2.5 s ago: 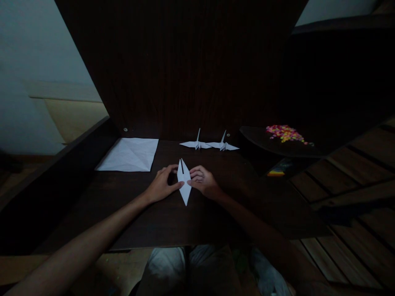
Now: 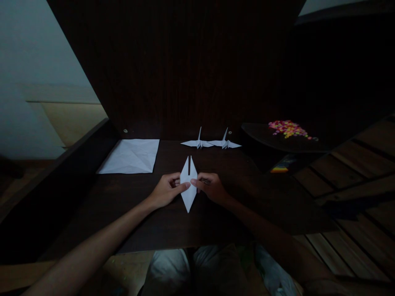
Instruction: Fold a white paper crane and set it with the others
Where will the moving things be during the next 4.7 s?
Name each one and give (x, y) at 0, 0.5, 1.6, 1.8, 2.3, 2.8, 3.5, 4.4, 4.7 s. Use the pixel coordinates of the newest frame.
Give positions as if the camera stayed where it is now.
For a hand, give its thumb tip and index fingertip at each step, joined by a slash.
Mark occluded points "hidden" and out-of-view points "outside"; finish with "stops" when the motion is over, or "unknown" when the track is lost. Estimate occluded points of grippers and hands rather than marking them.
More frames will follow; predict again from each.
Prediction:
partly folded white paper crane: (189, 184) (189, 184) (194, 194) (194, 196) (197, 194) (197, 190) (196, 189) stops
left hand: (191, 185)/(191, 183) (191, 186)/(188, 186) (183, 187)/(181, 175) (184, 188)/(179, 180) (185, 186)/(177, 181) (183, 181)/(181, 177) (183, 179)/(182, 178) stops

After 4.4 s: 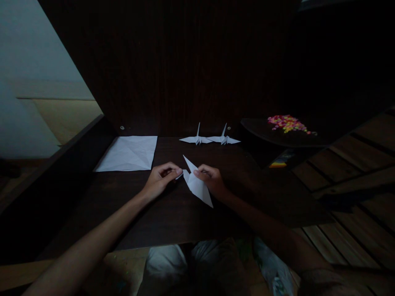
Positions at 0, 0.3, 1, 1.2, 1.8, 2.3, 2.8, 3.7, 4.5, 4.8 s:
partly folded white paper crane: (196, 183) (196, 182) (195, 182) (195, 182) (192, 184) (187, 186) (185, 187) (182, 182) (180, 180) (180, 185)
left hand: (183, 171)/(181, 175) (182, 173)/(181, 173) (184, 175)/(182, 172) (182, 173)/(180, 167) (184, 172)/(184, 175) (189, 186)/(191, 177) (191, 188)/(193, 176) (189, 183)/(188, 175) (187, 180)/(186, 171) (188, 181)/(188, 175)
right hand: (194, 172)/(196, 178) (193, 171)/(195, 177) (193, 172)/(194, 177) (193, 172)/(194, 177) (191, 174)/(193, 178) (194, 170)/(194, 176) (194, 176)/(195, 167) (197, 176)/(198, 176) (195, 178)/(191, 176) (193, 182)/(191, 180)

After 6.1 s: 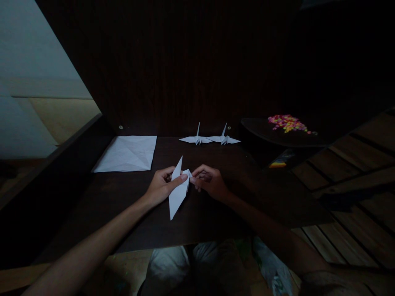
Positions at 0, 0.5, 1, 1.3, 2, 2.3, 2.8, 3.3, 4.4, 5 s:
partly folded white paper crane: (178, 187) (178, 187) (177, 188) (176, 189) (178, 194) (179, 197) (182, 195) (184, 203) (185, 195) (186, 190)
left hand: (188, 178)/(185, 178) (187, 175)/(183, 177) (188, 179)/(183, 181) (187, 179)/(182, 183) (190, 184)/(187, 185) (191, 184)/(188, 188) (190, 182)/(188, 184) (194, 191)/(187, 195) (193, 187)/(189, 182) (190, 183)/(185, 176)

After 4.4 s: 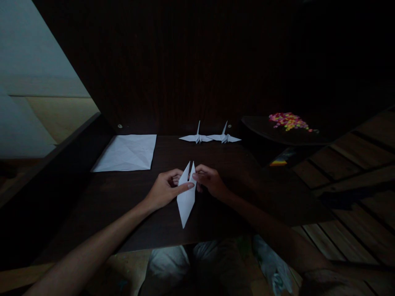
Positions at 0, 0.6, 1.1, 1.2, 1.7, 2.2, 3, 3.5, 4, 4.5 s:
partly folded white paper crane: (186, 194) (187, 189) (195, 195) (196, 196) (198, 196) (199, 191) (197, 190) (197, 188) (197, 186) (196, 185)
left hand: (193, 187)/(190, 182) (191, 182)/(185, 175) (182, 182)/(186, 174) (182, 184)/(185, 176) (186, 187)/(180, 184) (183, 176)/(182, 178) (186, 173)/(187, 175) (185, 171)/(187, 175) (187, 175)/(186, 171) (183, 173)/(181, 174)
right hand: (193, 175)/(194, 179) (189, 182)/(194, 183) (191, 185)/(196, 187) (191, 186)/(197, 188) (190, 186)/(196, 188) (193, 178)/(199, 182) (193, 178)/(199, 183) (194, 176)/(200, 181) (195, 173)/(201, 179) (196, 175)/(198, 178)

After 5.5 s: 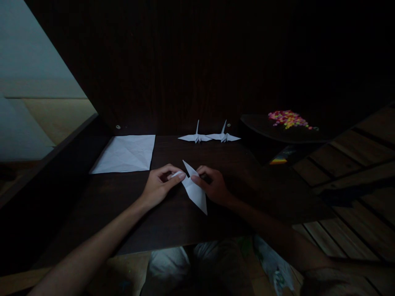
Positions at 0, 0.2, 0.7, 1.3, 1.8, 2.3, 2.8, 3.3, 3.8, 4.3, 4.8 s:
left hand: (185, 176)/(184, 176) (184, 175)/(182, 176) (185, 175)/(183, 178) (182, 170)/(181, 177) (180, 169)/(179, 180) (182, 172)/(184, 175) (183, 176)/(182, 168) (181, 174)/(181, 169) (181, 175)/(180, 172) (180, 175)/(183, 168) (183, 173)/(183, 167)

